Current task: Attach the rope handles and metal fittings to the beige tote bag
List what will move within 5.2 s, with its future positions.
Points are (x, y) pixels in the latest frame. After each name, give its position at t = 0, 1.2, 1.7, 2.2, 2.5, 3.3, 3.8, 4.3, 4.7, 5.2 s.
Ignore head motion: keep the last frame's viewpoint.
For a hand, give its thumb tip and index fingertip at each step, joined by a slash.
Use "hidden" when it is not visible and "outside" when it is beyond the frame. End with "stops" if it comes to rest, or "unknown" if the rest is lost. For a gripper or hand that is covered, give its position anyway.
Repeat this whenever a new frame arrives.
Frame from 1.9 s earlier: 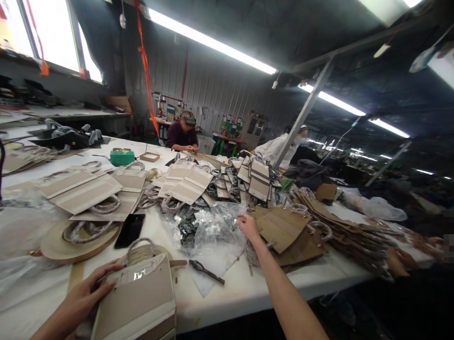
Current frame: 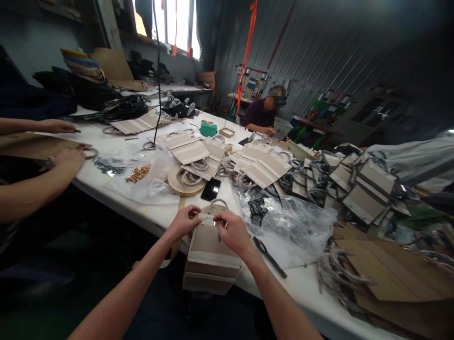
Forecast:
beige tote bag panel with handle: (214, 246) hidden hidden (211, 244) (209, 250) (208, 251) (208, 251) (207, 252) (207, 252) (209, 248)
small silver metal fitting: (214, 222) hidden hidden (201, 215) (199, 216) (199, 217) (199, 218) (198, 218) (197, 218) (202, 221)

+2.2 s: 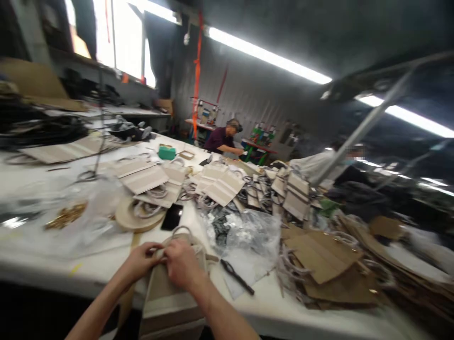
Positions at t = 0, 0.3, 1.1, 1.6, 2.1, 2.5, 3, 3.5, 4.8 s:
beige tote bag panel with handle: (174, 288) (172, 297) (171, 299) (171, 299) (170, 301) (169, 301) (171, 295) (174, 295) (178, 293)
small silver metal fitting: hidden hidden hidden hidden hidden hidden hidden (179, 277) (197, 261)
left hand: (169, 259)/(164, 251) (161, 262)/(162, 252) (159, 263)/(163, 253) (159, 262)/(163, 254) (158, 263)/(163, 254) (159, 263)/(163, 253) (158, 264)/(163, 254) (159, 263)/(162, 252) (189, 261)/(196, 248)
right hand: (163, 262)/(162, 261) (166, 261)/(160, 264) (162, 257)/(159, 256) (163, 258)/(157, 260) (160, 264)/(155, 259) (162, 263)/(157, 259) (180, 254)/(172, 254) (186, 274)/(180, 282) (199, 269)/(197, 257)

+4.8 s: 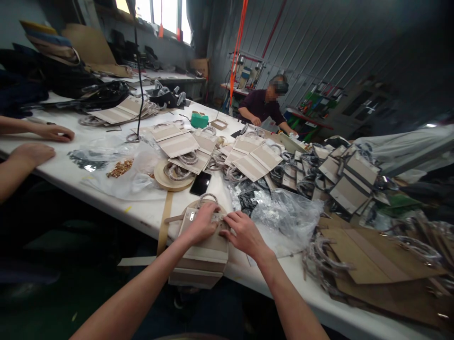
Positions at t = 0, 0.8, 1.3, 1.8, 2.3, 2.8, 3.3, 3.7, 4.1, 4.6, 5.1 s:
right hand: (222, 231)/(221, 221) (227, 222)/(221, 221) (228, 219)/(222, 216) (221, 220)/(218, 218) (222, 220)/(217, 219) (221, 224)/(217, 218) stops

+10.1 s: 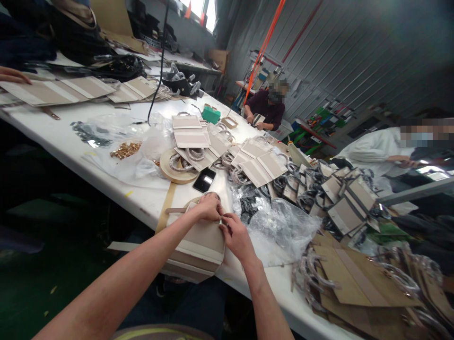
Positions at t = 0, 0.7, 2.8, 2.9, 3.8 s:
black metal hand tool: (262, 271) (262, 271) (229, 214) stops
right hand: (224, 225)/(218, 220) (226, 227)/(223, 217) (232, 197)/(231, 215) (231, 197)/(230, 215) (238, 186)/(239, 203)

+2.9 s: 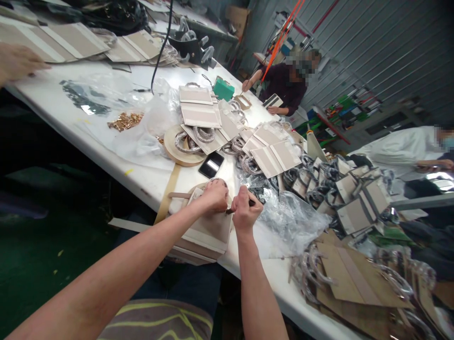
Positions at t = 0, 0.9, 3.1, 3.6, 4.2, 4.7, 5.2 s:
beige tote bag panel with handle: (205, 225) (205, 226) (199, 230) (202, 225) (203, 226) (199, 225) (192, 227)
black metal hand tool: (240, 207) (241, 205) (237, 206) (240, 208) (242, 207) (213, 193) (206, 193)
left hand: (224, 205)/(226, 202) (224, 206)/(224, 202) (221, 208)/(225, 203) (220, 203)/(225, 203) (194, 196)/(193, 192) stops
right hand: (244, 187)/(240, 206) (250, 174)/(248, 193) (245, 185)/(240, 203) (249, 188)/(242, 207) (256, 186)/(245, 208) (222, 171)/(214, 193) (212, 172)/(208, 192)

